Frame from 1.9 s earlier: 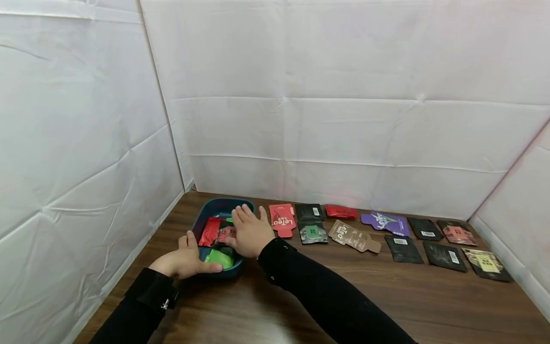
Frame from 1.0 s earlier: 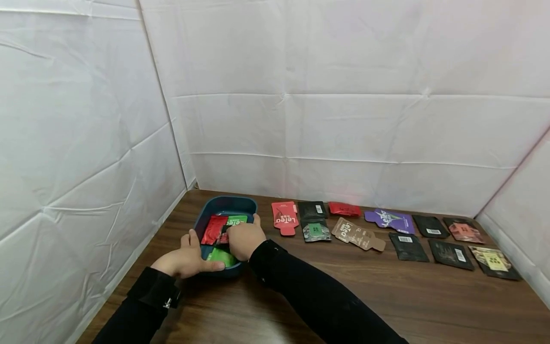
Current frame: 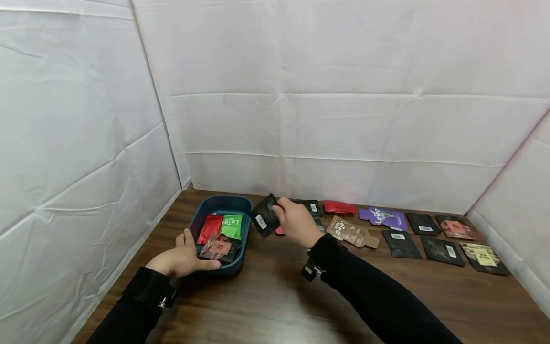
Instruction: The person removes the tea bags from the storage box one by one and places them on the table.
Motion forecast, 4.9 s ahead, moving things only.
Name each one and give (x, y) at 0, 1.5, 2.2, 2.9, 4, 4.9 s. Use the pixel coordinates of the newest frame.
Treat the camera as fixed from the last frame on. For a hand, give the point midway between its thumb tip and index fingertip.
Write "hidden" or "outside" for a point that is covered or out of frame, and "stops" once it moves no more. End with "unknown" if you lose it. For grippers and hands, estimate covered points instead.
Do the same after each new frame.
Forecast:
black tea bag with pink label: (266, 216) (282, 248) stops
black tea bag with pink label: (217, 248) (217, 248) (217, 248) (217, 248) (211, 244) (254, 210)
right hand: (276, 210) (301, 256) (283, 235) (222, 226) (225, 250) (269, 216)

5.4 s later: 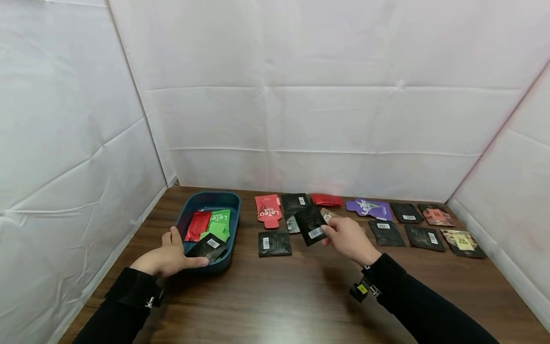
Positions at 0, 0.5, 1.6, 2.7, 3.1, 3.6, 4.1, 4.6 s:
black tea bag with pink label: (311, 225) (317, 251) (313, 245) (313, 245) (313, 245) (313, 245) (313, 245) hidden
right hand: (323, 231) (333, 254) (316, 244) (206, 240) (209, 249) (214, 251) (214, 239) unknown

